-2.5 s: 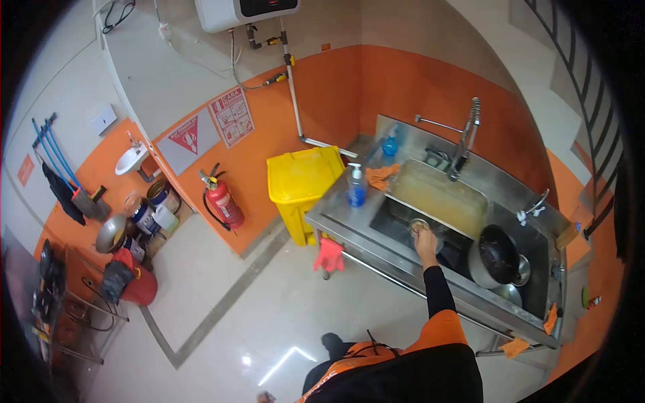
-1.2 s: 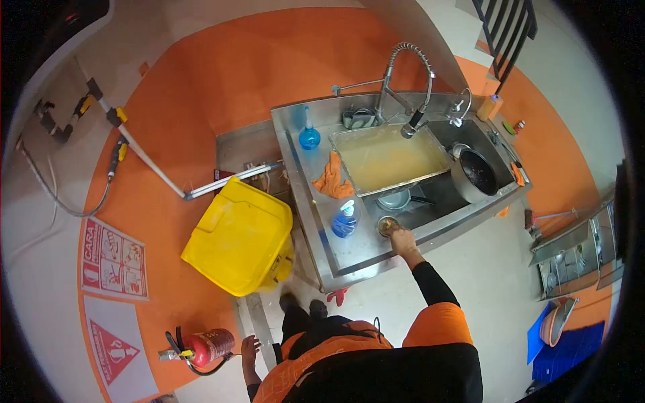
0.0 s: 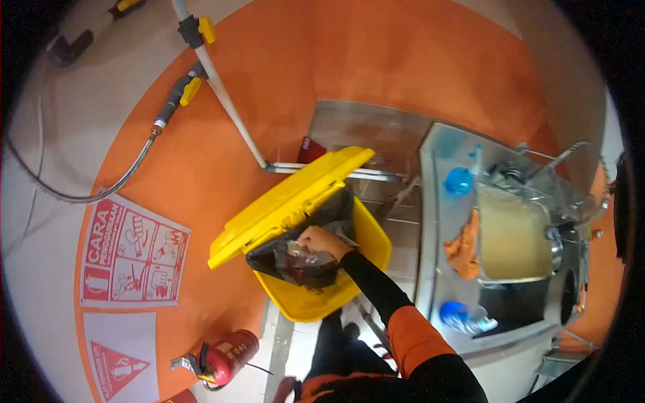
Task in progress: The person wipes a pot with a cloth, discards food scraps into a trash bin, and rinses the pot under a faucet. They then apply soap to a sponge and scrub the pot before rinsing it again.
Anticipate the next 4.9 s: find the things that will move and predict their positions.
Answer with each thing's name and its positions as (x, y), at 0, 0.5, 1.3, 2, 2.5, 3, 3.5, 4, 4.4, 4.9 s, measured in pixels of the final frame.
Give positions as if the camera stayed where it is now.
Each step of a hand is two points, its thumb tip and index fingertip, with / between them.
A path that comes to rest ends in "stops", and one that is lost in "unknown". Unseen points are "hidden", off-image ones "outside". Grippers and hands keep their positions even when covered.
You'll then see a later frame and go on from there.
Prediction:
round metal sink strainer: (298, 247) (293, 249) (348, 296) hidden hidden (562, 292) hidden hidden hidden hidden
left hand: (296, 378)/(297, 379) (299, 385)/(302, 386) (272, 360)/(272, 355) outside (537, 388)/(534, 379) (526, 348)/(521, 350) (523, 365)/(518, 366) (534, 368)/(529, 368) stops
right hand: (300, 239)/(299, 239) (294, 243)/(293, 244) (351, 309)/(352, 303) unknown

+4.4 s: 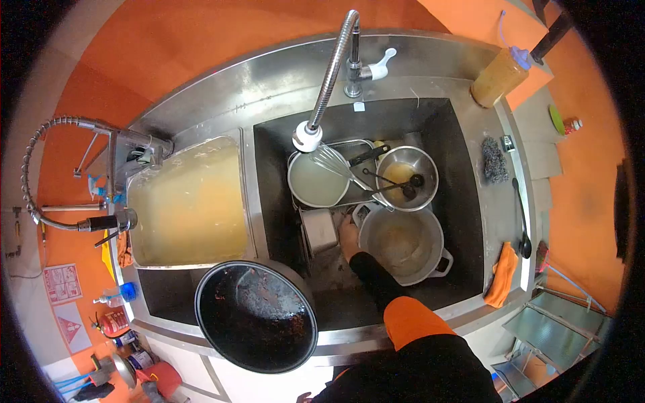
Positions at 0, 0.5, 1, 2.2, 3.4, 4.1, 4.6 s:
flexible faucet with white nozzle: (306, 136) (306, 136) (306, 136) (309, 149) (345, 160) stops
small rectangular steel container: (319, 230) (319, 230) (319, 230) (319, 230) (318, 231) (350, 255) (411, 175)
left hand: (306, 392)/(307, 387) (300, 392)/(301, 386) (298, 390)/(298, 383) (231, 402)/(226, 393) (204, 382)/(197, 373) (184, 363)/(178, 356) (204, 349)/(205, 336)
right hand: (343, 225)/(346, 219) (353, 220)/(358, 211) (355, 239)/(357, 229) (301, 124)/(309, 120) (302, 245)/(316, 235) (366, 244)/(373, 234) (425, 174)/(428, 172)

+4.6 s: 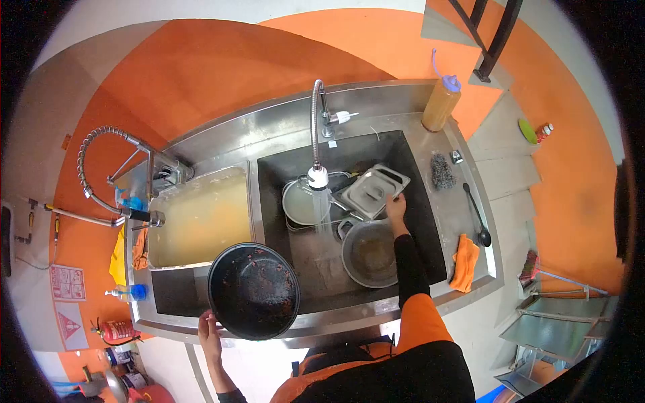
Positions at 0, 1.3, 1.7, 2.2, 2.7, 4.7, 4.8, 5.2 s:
pot with black interior: (254, 290) (319, 265) (327, 250) (315, 266) (317, 254) (344, 260) (316, 260) (318, 255)
rectangular steel lid: (371, 191) (348, 186) stops
left hand: (210, 314)/(211, 309) (262, 277)/(263, 274) (275, 277)/(270, 268) (271, 316)/(269, 307) (276, 317)/(273, 307) (260, 351)/(258, 336) (316, 374)/(320, 352) unknown
right hand: (387, 190)/(391, 189) (363, 259)/(361, 254) (349, 245)/(356, 241) (324, 262)/(327, 251) (335, 234)/(338, 228) (322, 225)/(319, 218) (327, 228)/(324, 229) (330, 258)/(329, 256)

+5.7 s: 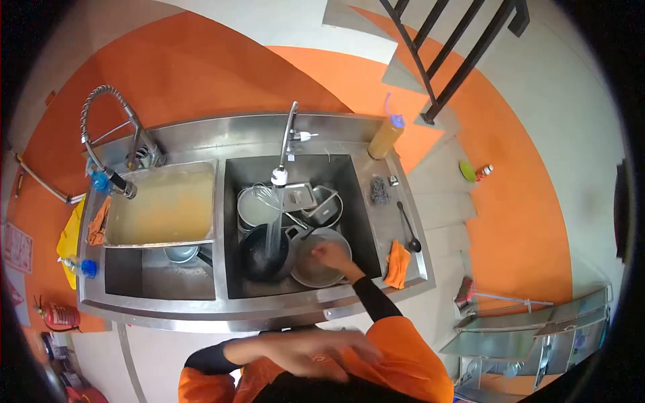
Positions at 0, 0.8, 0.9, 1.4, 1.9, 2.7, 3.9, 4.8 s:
left hand: (347, 374)/(377, 353) (253, 313)/(249, 303) (254, 318)/(250, 307) (259, 327)/(254, 320) (269, 336)/(266, 331) (269, 393)/(266, 388) outside (191, 316)/(191, 327)
right hand: (313, 251)/(317, 251) (392, 256)/(401, 242) (383, 252)/(391, 238) (325, 282)/(330, 283) (330, 285)/(334, 286) (325, 288)/(326, 283) (259, 309)/(264, 298) (339, 251)/(350, 244)

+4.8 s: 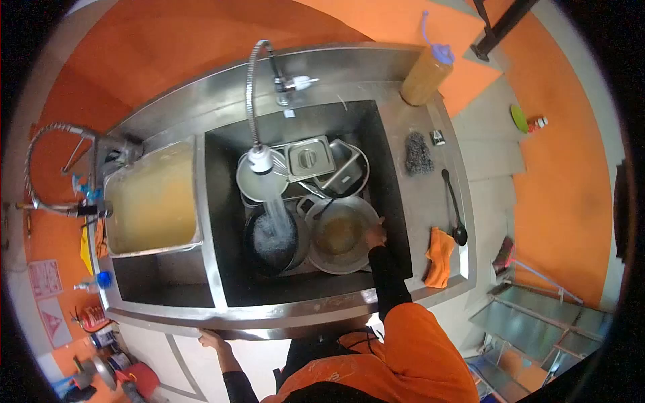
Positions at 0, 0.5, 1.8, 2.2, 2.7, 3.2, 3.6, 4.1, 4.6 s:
small rectangular steel container: (342, 168) (342, 168) (342, 168) (342, 168) (339, 160) (340, 168) (345, 158) (336, 150) (342, 165)
two-handled aluminium pot: (342, 235) (344, 230) (351, 237) (355, 234) stops
left hand: (196, 322)/(201, 327) (206, 317)/(200, 326) (201, 317)/(191, 323) (197, 321)/(204, 333) (201, 319)/(203, 331) (212, 296)/(204, 306) (217, 274)/(207, 283) (214, 270)/(204, 278) (208, 277)/(199, 285)
right hand: (365, 226)/(379, 216) (370, 235)/(382, 220) (367, 243)/(390, 228) (353, 196)/(369, 197) (328, 167)/(335, 166) (353, 165)/(374, 174) (347, 165)/(367, 169) (335, 163)/(351, 164) (338, 184)/(340, 184)

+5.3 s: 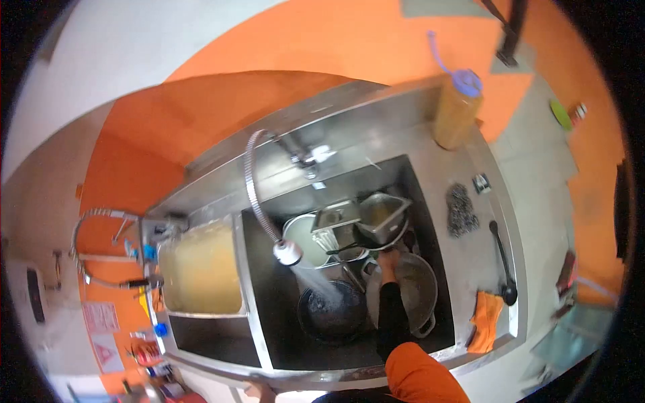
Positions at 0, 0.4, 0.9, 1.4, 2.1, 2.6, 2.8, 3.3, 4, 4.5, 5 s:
yellow-green sponge: hidden (380, 272) (308, 328) (209, 338) (221, 344) (218, 338) (194, 334) (194, 297) (186, 302) (183, 304) (175, 301)
spring-neck spray faucet: (151, 282) (151, 282) (151, 282) (151, 282) (151, 282) (135, 298) (148, 300) (158, 293) (167, 289) (170, 281) (170, 279)
left hand: (248, 371)/(250, 376) (245, 379)/(249, 385) (161, 339)/(140, 342) (151, 283)/(151, 272) (160, 247)/(170, 239) (126, 305)/(116, 284) (139, 305)/(128, 288) (142, 301)/(131, 287) (141, 302)/(133, 287) (141, 299)/(133, 286) (114, 293)/(123, 278)
right hand: (378, 246)/(385, 245) (385, 256)/(393, 253) (314, 315)/(315, 313) (209, 329)/(217, 326) (217, 338)/(227, 335) (215, 334)/(224, 328) (195, 333)/(204, 324) (194, 286)/(197, 284) (182, 285)/(186, 287) (181, 291)/(185, 291) (176, 278)/(174, 286)

